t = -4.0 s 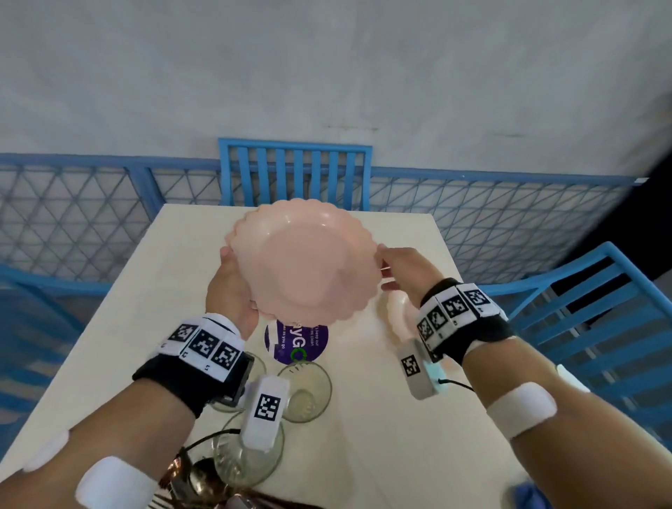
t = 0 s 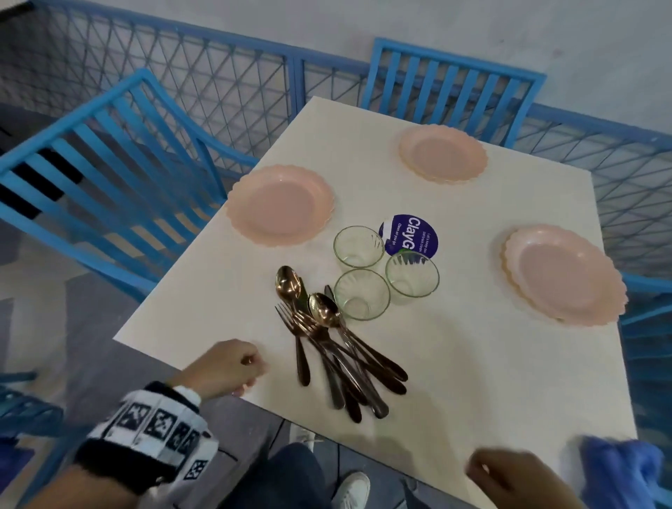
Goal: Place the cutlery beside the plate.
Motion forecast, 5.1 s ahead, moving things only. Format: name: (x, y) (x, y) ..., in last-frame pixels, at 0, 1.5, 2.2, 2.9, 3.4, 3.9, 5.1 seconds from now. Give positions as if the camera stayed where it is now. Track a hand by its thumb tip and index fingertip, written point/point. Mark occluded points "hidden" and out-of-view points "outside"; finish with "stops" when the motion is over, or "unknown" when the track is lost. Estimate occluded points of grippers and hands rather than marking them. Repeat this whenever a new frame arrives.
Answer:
gold spoon: (296, 310) (256, 303) (229, 295) (270, 255) hidden hidden (231, 211)
table knife: hidden hidden hidden (233, 234) (260, 220) (259, 203) (173, 169)

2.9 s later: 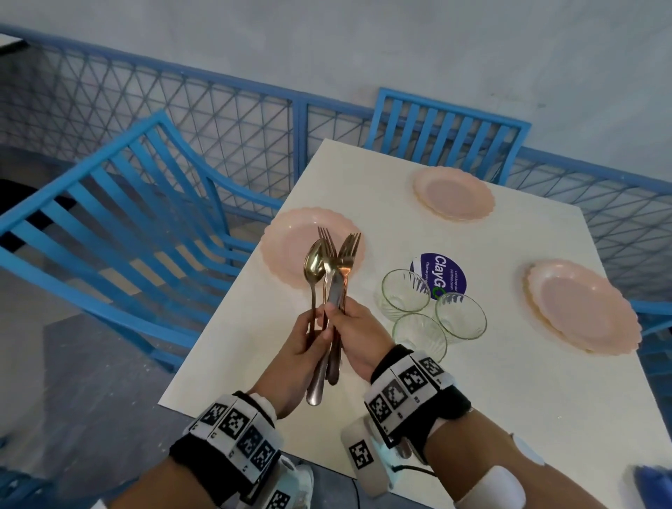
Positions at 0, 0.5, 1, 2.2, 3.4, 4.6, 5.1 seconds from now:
gold spoon: (313, 302) hidden hidden (269, 254) (163, 248) (174, 256) (172, 252)
table knife: (335, 299) (350, 284) (359, 272) (283, 247) (280, 278) (284, 301) (281, 298)
gold fork: hidden hidden hidden (295, 252) (184, 241) (196, 252) (195, 250)
gold fork: hidden hidden hidden (280, 245) (173, 239) (186, 248) (184, 246)
left hand: (328, 323)/(335, 308) (353, 322)/(355, 320) (340, 299)/(351, 313) (272, 264)/(279, 271) (173, 253)/(177, 259) (183, 264)/(189, 271) (182, 261)/(187, 268)
right hand: (326, 304)/(316, 314) (337, 296)/(337, 296) (352, 304)/(334, 299) (276, 271)/(276, 273) (280, 270)/(279, 276) (284, 302)/(284, 301) (282, 295)/(280, 295)

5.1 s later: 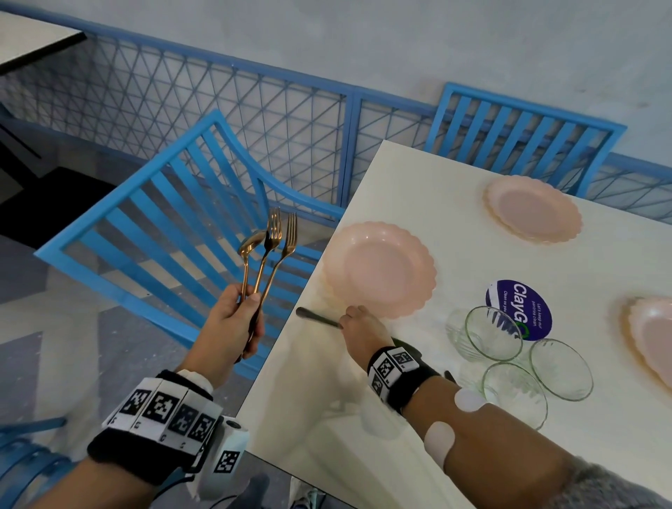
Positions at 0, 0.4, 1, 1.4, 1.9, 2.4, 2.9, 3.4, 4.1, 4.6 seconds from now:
gold spoon: (245, 281) (249, 281) (306, 286) (322, 318) (338, 350) (340, 349) (342, 346) (353, 353) stops
gold fork: (270, 281) (275, 281) (330, 298) (299, 283) (260, 264) (258, 271) (265, 274) (310, 280) (483, 237) (435, 185)
gold fork: (258, 277) (263, 277) (322, 295) (291, 279) (254, 259) (252, 264) (260, 267) (301, 268) (402, 201) (362, 151)
left hand: (255, 292)/(262, 303) (260, 293)/(263, 305) (306, 314)/(307, 316) (300, 291)/(306, 311) (249, 272)/(257, 279) (245, 285)/(252, 288) (254, 287)/(260, 288) (290, 286)/(295, 295) (382, 231)/(398, 237) (347, 175)/(356, 178)
right hand: (347, 322)/(343, 319) (333, 303)/(328, 302) (308, 280)/(297, 275) (328, 292)/(325, 295) (350, 349)/(340, 342) (351, 344)/(344, 342) (353, 344)/(347, 344) (342, 275)/(336, 270) (485, 236)/(478, 237) (439, 182)/(437, 182)

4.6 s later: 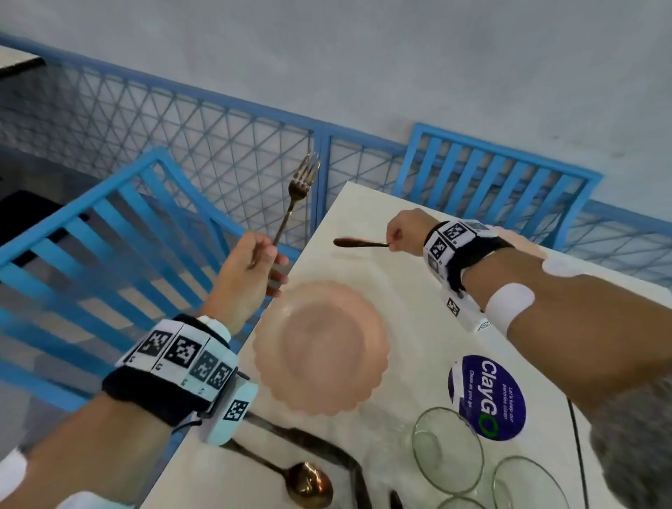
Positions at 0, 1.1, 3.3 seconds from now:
gold fork: (391, 245) (339, 276) (345, 277)
gold fork: (286, 216) (266, 224) hidden
left hand: (269, 244)/(276, 250) (253, 250)/(259, 252) unknown
right hand: (391, 244)/(391, 242) (340, 276)/(348, 271) unknown

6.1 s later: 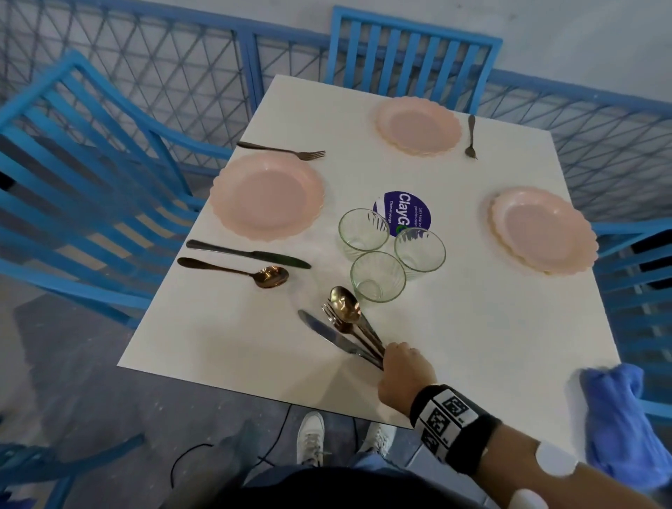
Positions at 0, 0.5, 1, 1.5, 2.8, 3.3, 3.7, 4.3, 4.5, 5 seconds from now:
table knife: hidden hidden hidden hidden (541, 143) (468, 101) (437, 75) outside outside (366, 102)
bunch of cutlery: hidden hidden hidden (373, 205) (531, 169) (461, 133) (418, 128) (346, 109) (307, 85) (267, 73)

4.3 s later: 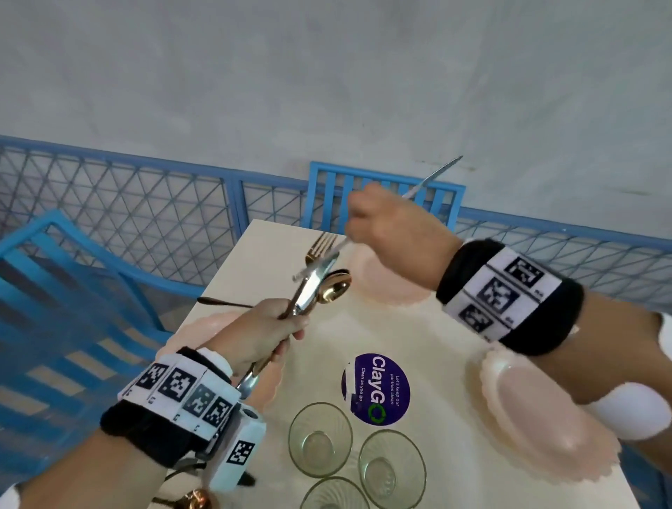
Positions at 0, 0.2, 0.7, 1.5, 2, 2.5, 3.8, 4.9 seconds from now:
table knife: (380, 215) (352, 166) (339, 261) (328, 276) (332, 268) (333, 268) (319, 267) (319, 267)
gold spoon: hidden hidden hidden (246, 246) (249, 243) (250, 245) (312, 235) (324, 259)
bunch of cutlery: (292, 310) (253, 279) (224, 249) (235, 246) (238, 243) (239, 246) (204, 247) (211, 248)
left hand: (308, 318)/(307, 330) (268, 280)/(272, 287) (236, 253)/(238, 258) (247, 249)/(250, 255) (250, 246)/(253, 252) (251, 247)/(255, 253) (219, 234)/(217, 237) (225, 236)/(226, 242)
right hand: (371, 252)/(362, 255) (348, 165)/(351, 167) (333, 243)/(340, 246) (326, 262)/(333, 261) (329, 248)/(338, 248) (329, 254)/(336, 247) (308, 235)/(311, 241) (318, 249)/(333, 242)

